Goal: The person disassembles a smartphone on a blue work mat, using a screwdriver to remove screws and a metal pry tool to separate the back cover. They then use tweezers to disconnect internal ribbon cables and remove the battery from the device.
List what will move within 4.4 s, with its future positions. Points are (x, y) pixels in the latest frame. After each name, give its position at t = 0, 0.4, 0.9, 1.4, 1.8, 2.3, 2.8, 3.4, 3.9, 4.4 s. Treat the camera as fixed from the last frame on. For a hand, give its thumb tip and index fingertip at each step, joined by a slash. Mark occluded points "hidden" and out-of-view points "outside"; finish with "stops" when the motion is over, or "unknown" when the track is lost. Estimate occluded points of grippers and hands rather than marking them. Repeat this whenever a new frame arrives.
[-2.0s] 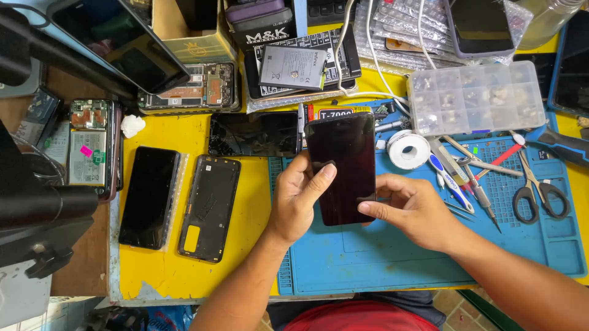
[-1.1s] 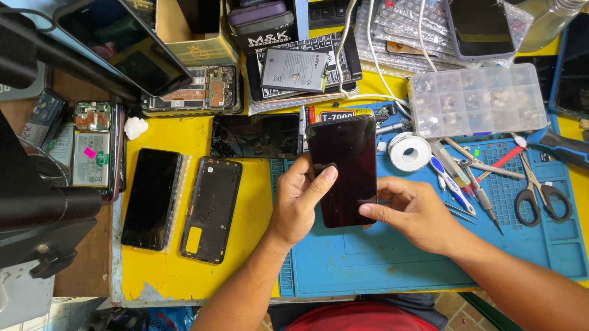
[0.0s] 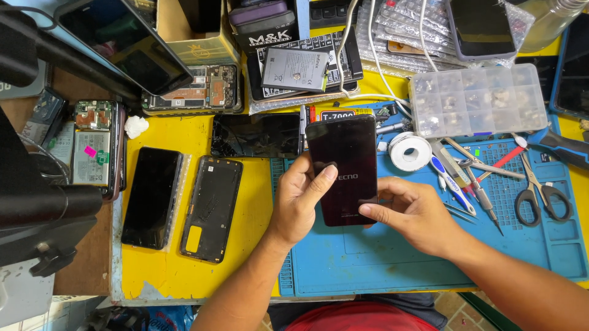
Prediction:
black smartphone with exposed battery: (343, 170) (329, 195) (351, 217) (353, 222) (349, 246) (342, 245) (338, 241) (338, 245) (334, 246) (332, 246)
gray precision screwdriver: (481, 196) (481, 196) (481, 196) (481, 196) (481, 196) (481, 196) (507, 182) (385, 210) (361, 229) (352, 226)
left hand: (332, 171)/(337, 165) (322, 171)/(362, 153) (359, 189)/(393, 212) (306, 188)/(361, 225) (351, 285)/(342, 256) (336, 267)/(344, 259) (316, 271)/(333, 257) (347, 217)/(355, 217) stops
right hand: (364, 211)/(358, 196) (368, 234)/(358, 221) (386, 197)/(375, 173) (398, 202)/(391, 187) (393, 234)/(389, 225) (404, 242)/(385, 224) (497, 191)/(512, 181) (384, 223)/(393, 193) (381, 244)/(353, 236) (372, 231)/(350, 233)

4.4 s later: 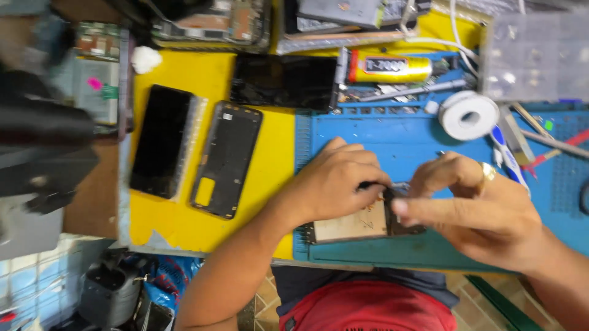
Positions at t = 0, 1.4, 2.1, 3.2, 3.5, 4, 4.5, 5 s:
black smartphone with exposed battery: (361, 217) (363, 210) (370, 208) stops
gray precision screwdriver: (403, 197) (428, 181) (448, 182) (453, 184) (448, 180) (446, 181) (472, 185) (472, 184)
left hand: (381, 190)/(389, 189) (384, 181)/(391, 181) (392, 193)/(394, 184) stops
right hand: (425, 206)/(399, 205) (436, 199)/(417, 193) (469, 183)/(464, 160) (474, 195)/(461, 170) (453, 194)/(459, 160) (433, 229)/(439, 176) (491, 183)/(494, 159) (504, 181)/(499, 155)

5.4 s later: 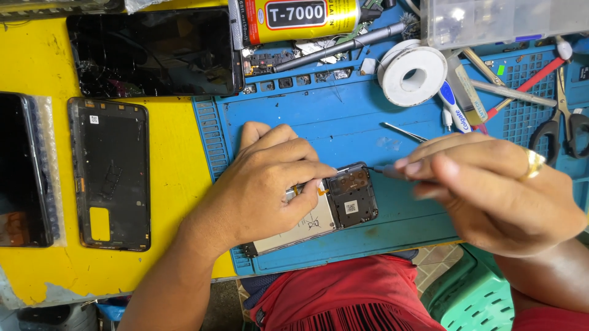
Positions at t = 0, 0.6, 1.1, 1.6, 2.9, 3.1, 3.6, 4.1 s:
gray precision screwdriver: (412, 178) (405, 180) (407, 188) (417, 189) (386, 229) (382, 220) stops
left hand: (317, 179)/(333, 178) (304, 170)/(337, 160) (312, 176)/(336, 165) (328, 190)/(333, 179) stops
right hand: (430, 166)/(442, 159) (405, 241)/(424, 174) (412, 245)/(418, 200) (439, 215)/(430, 207) (381, 284)/(383, 267) (399, 272)/(399, 236) (391, 295)/(394, 244) (385, 251)/(402, 244)

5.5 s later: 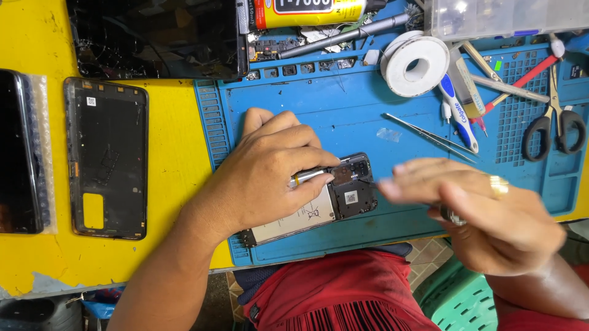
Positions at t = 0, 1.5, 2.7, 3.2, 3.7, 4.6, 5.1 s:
gray precision screwdriver: (416, 200) (437, 187) (427, 198) (423, 200) (441, 206) (418, 243) (414, 232)
left hand: (330, 179)/(336, 167) (329, 174)/(337, 166) (330, 175)/(337, 167) (329, 175)/(336, 169) (332, 174)/(336, 167) (330, 177)/(336, 166) (325, 164)/(334, 162)
right hand: (440, 202)/(445, 187) (437, 186)/(485, 161) (444, 228)/(465, 186) (417, 248)/(461, 186) (438, 199)/(495, 202) (408, 285)/(416, 275) (399, 295)/(429, 258)

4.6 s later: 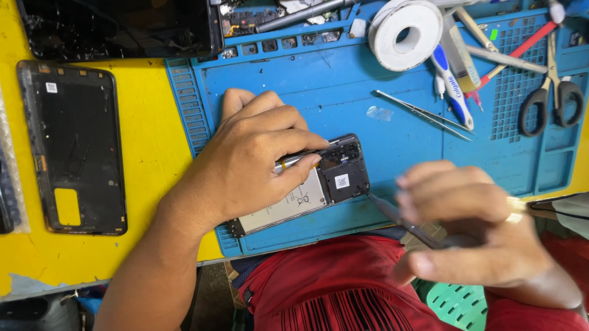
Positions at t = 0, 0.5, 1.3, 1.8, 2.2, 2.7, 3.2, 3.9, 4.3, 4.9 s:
gray precision screwdriver: (411, 226) (407, 215) (413, 216) (425, 205) (421, 216) (424, 186) (414, 227) (415, 219) (413, 228) (397, 236)
left hand: (318, 160)/(324, 149) (312, 147)/(322, 144) (320, 158)/(323, 151) (321, 159)/(322, 151) (347, 177)/(355, 164) (328, 158)/(354, 171) (156, 126)/(151, 123) (349, 195)/(355, 149) (348, 192)/(358, 147) (341, 184)/(355, 147)
right hand: (402, 270)/(410, 260) (393, 280)/(423, 242) (408, 253)/(421, 248) (458, 220)/(469, 204) (436, 258)/(433, 249) (446, 191)/(417, 187) (426, 257)/(415, 256) (406, 248)/(430, 242) (426, 229)/(455, 233) (396, 262)/(401, 265)

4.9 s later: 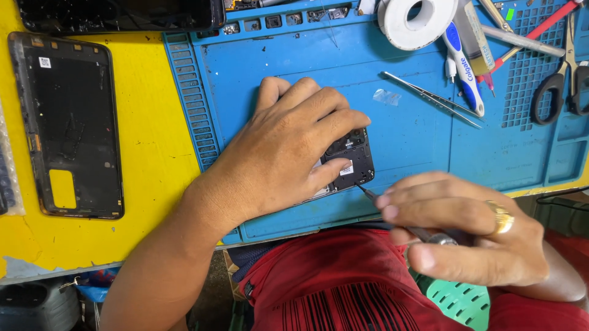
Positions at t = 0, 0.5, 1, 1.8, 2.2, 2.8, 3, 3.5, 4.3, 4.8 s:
gray precision screwdriver: (403, 220) (406, 221) (411, 218) (432, 204) (435, 198) (428, 212) (425, 201) (427, 205) (416, 199) (393, 189)
left hand: (345, 169)/(361, 130) (342, 167)/(359, 130) (343, 169)/(359, 131) (343, 168)/(361, 132) (344, 169)/(362, 131) (344, 162)/(361, 130) (339, 147)/(360, 129) (326, 137)/(357, 127) (325, 133)/(354, 127) (333, 153)/(349, 129)
right hand: (401, 248)/(408, 248) (407, 272)/(410, 253) (420, 265)/(422, 261) (488, 207)/(437, 210) (449, 198)/(485, 196) (405, 273)/(431, 249) (448, 212)/(467, 217) (439, 236)/(460, 201) (420, 239)/(447, 216) (402, 190)/(435, 172)

